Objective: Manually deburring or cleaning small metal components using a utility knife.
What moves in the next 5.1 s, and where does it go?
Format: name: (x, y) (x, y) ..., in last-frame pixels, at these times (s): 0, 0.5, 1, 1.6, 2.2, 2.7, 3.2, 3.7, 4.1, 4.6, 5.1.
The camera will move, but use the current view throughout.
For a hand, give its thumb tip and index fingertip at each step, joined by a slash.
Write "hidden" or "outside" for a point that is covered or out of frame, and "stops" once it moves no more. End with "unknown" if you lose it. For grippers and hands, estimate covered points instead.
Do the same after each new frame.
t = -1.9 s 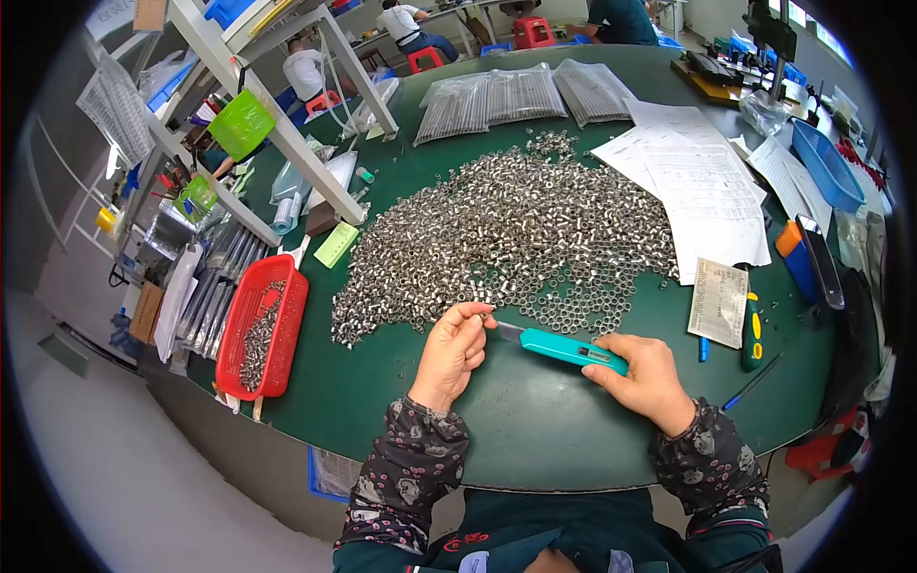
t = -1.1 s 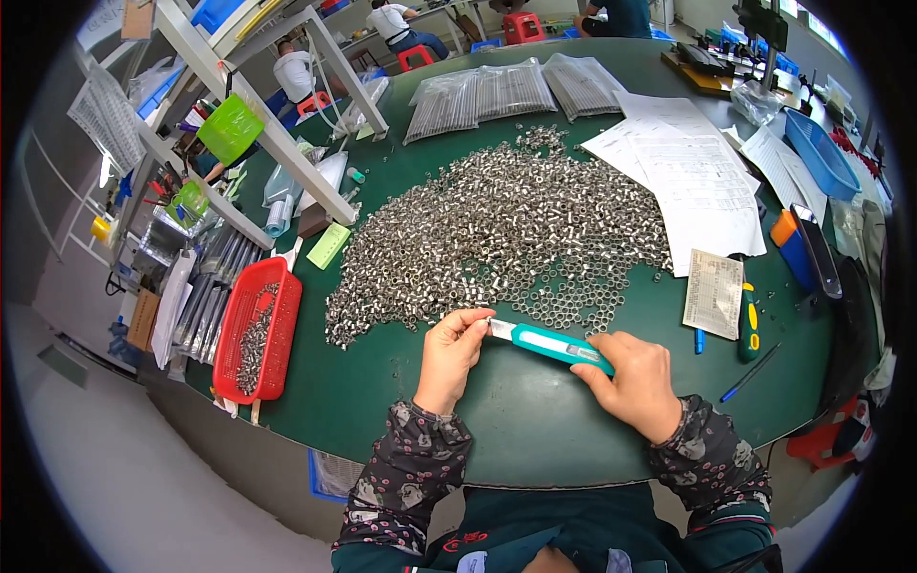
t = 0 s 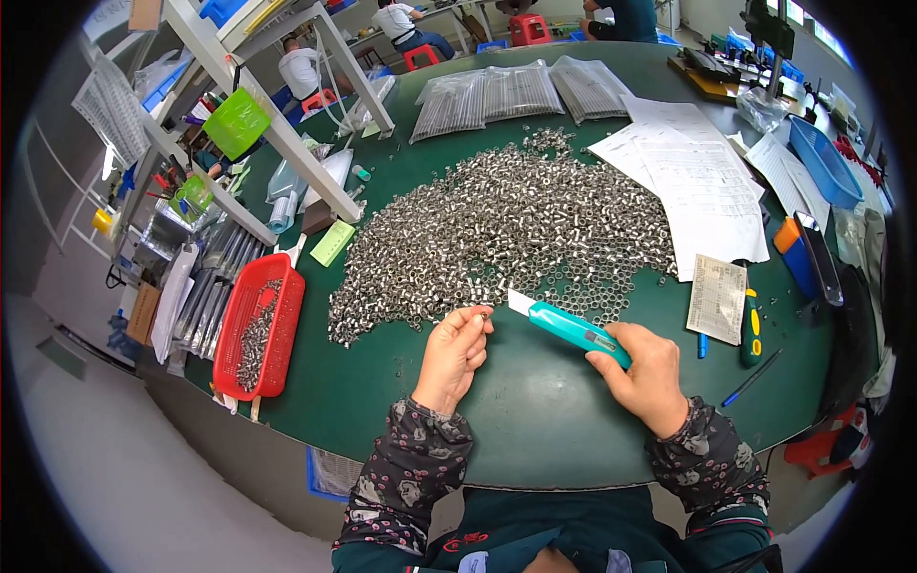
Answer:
teal utility knife: (575, 329) (566, 347) (563, 347) (569, 341) (568, 347) (580, 347) (592, 305) (583, 320) (566, 342) stops
left hand: (479, 318)/(487, 311) (479, 317)/(489, 309) (481, 319)/(492, 322) (481, 318)/(484, 308) (490, 326)/(495, 318) (460, 315)/(467, 311) (532, 322)/(530, 315) (495, 314)/(497, 311) (478, 310)/(487, 308) (483, 312)/(493, 313) (484, 313)/(494, 320)
right hand: (594, 354)/(607, 336) (585, 368)/(595, 350) (587, 370)/(601, 345) (588, 363)/(598, 346) (588, 369)/(598, 352) (603, 356)/(612, 334) (612, 337)/(629, 315) (601, 348)/(614, 328) (584, 366)/(592, 350) (584, 370)/(592, 357) (586, 368)/(596, 351)

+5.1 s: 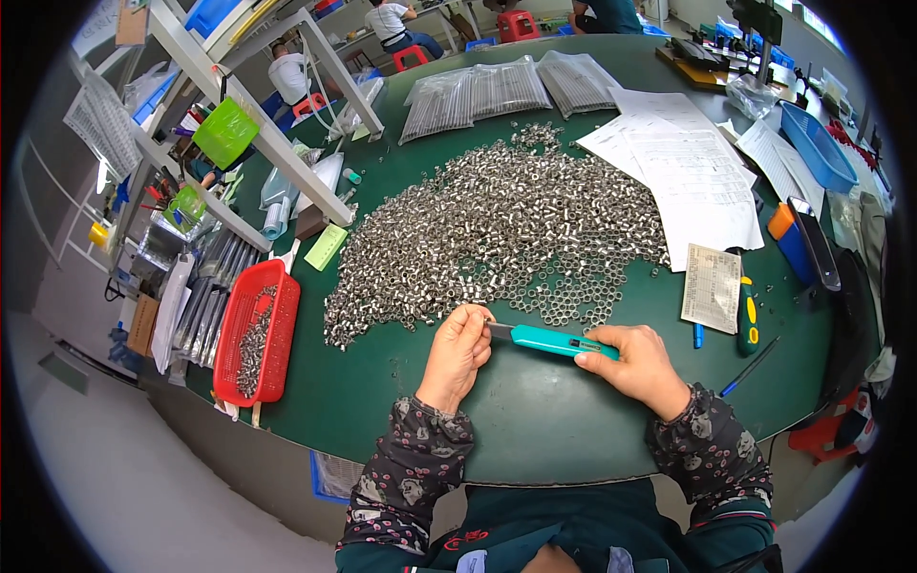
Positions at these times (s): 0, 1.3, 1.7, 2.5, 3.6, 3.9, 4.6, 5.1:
teal utility knife: (559, 342) (574, 334) (559, 331) (556, 341) (567, 319) (562, 332) (554, 345) (556, 339)
small metal ring: (486, 321) (503, 335) (462, 314) (477, 308) (482, 316) (470, 308) (483, 324) (481, 321)
left hand: (476, 312)/(486, 318) (487, 324)/(490, 340) (445, 304)/(454, 316) (466, 311)/(469, 301) (471, 312)/(482, 313) (455, 303)/(469, 307) (471, 313)/(482, 316) (472, 309)/(485, 320)
right hand: (580, 363)/(590, 345) (605, 347)/(611, 328) (579, 353)/(588, 327) (576, 364)/(584, 352) (589, 346)/(603, 323) (591, 356)/(602, 331) (576, 366)/(584, 352) (577, 359)/(588, 338)

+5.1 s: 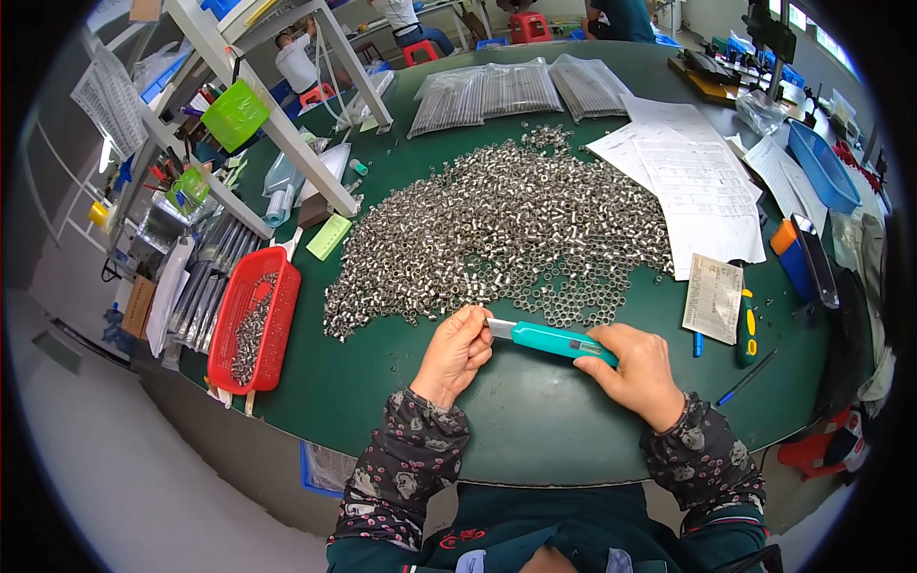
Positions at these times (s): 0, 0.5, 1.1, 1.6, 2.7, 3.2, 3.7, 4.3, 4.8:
left hand: (476, 307)/(489, 319) (468, 304)/(482, 308) (467, 306)/(486, 303) (469, 307)/(483, 303) (467, 304)/(476, 302) (477, 311)/(487, 305) (482, 315)/(490, 315) (472, 309)/(482, 308) (482, 315)/(483, 305)

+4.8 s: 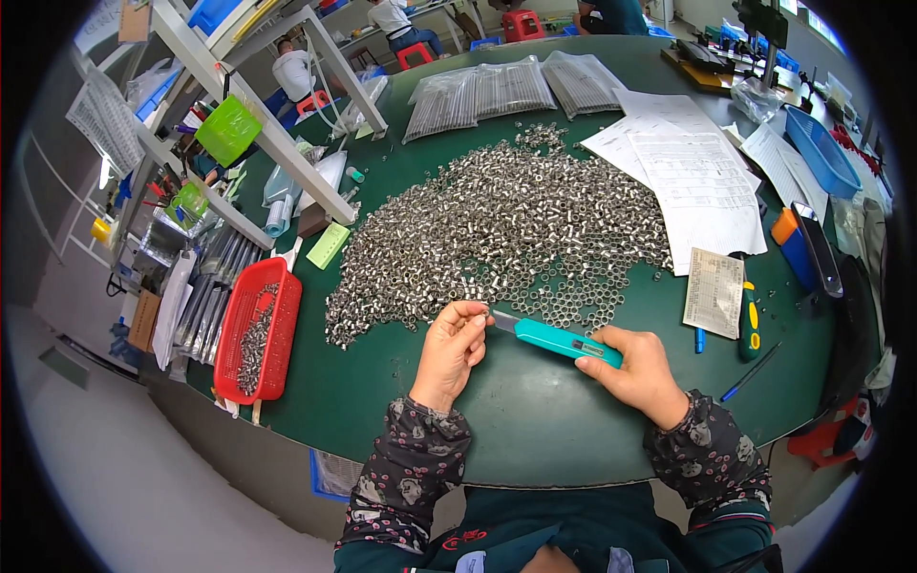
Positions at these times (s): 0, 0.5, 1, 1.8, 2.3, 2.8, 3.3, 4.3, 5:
teal utility knife: (562, 341) (570, 320) (592, 297) (569, 328) (560, 342) (562, 341) (559, 347) stops
small metal ring: hidden hidden hidden (473, 305) (482, 316) (480, 308) (486, 320) (484, 326) (485, 329)
left hand: (481, 318)/(482, 308) (481, 319)/(484, 313) (521, 317)/(515, 309) (460, 306)/(471, 304) (469, 310)/(481, 313) (471, 310)/(478, 303) (477, 317)/(484, 312) (476, 313)/(488, 322) (476, 311)/(487, 334)
right hand: (581, 364)/(592, 350) (592, 349)/(607, 329) (606, 331)/(620, 314) (586, 354)/(597, 339) (580, 364)/(590, 347) (580, 363)/(592, 346) (579, 366)/(586, 355) (582, 364)/(593, 349) (582, 364)/(594, 347)

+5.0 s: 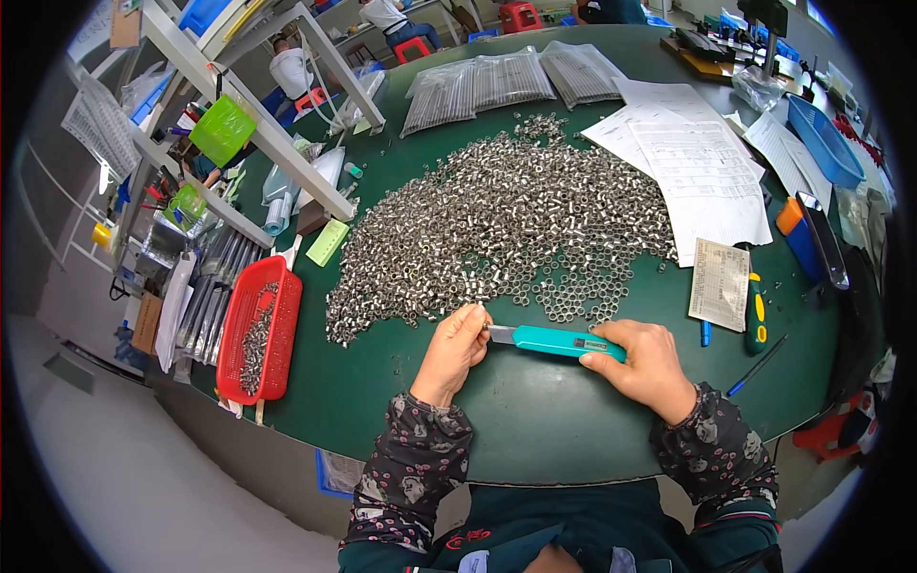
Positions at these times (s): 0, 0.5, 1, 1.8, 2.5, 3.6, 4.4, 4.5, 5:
small metal ring: (486, 324) (492, 337) (481, 305) (456, 295) (478, 303) (482, 306) stops
left hand: (476, 305)/(488, 328) (486, 316)/(491, 339) (470, 309)/(476, 301) (448, 299)/(452, 291) (466, 304)/(479, 298) (474, 306)/(480, 302) (476, 307)/(481, 304) stops
right hand: (585, 358)/(597, 341) (599, 351)/(608, 324) (588, 356)/(598, 338) (601, 347)/(612, 328) (587, 356)/(594, 335) (590, 355)/(597, 339) (583, 359)/(595, 351) stops

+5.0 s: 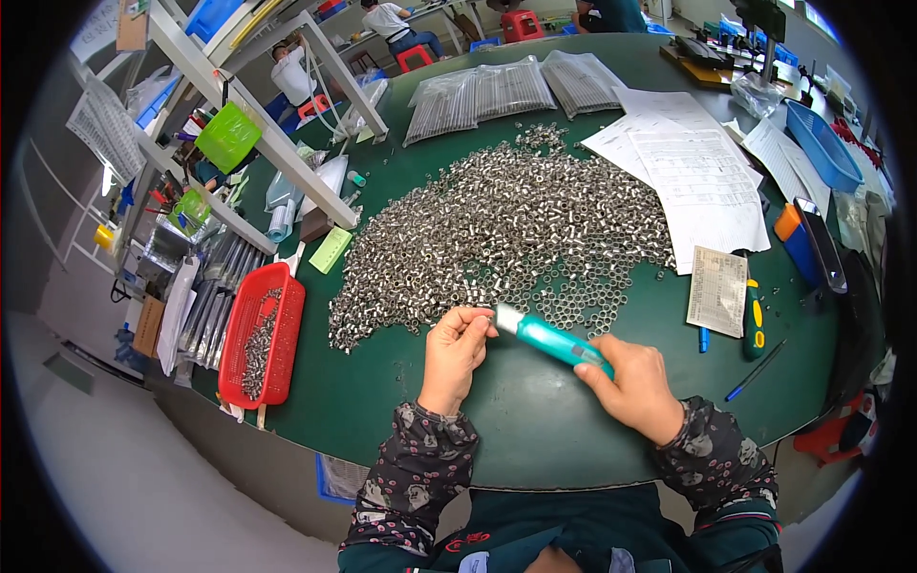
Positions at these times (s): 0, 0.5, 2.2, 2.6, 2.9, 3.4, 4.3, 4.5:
teal utility knife: (560, 344) (569, 338) (588, 306) (590, 305) (584, 307) (569, 339) stops
left hand: (482, 319)/(488, 315) (472, 312)/(476, 305) (472, 313)/(481, 329) (522, 323)/(516, 321) (521, 314)/(515, 309) (481, 309)/(486, 302) (487, 307)/(498, 318) (486, 307)/(497, 318)
right hand: (582, 369)/(594, 356) (587, 361)/(597, 350) (596, 353)/(604, 341) (607, 336)/(614, 327) (603, 338)/(610, 326) (586, 360)/(596, 343) stops

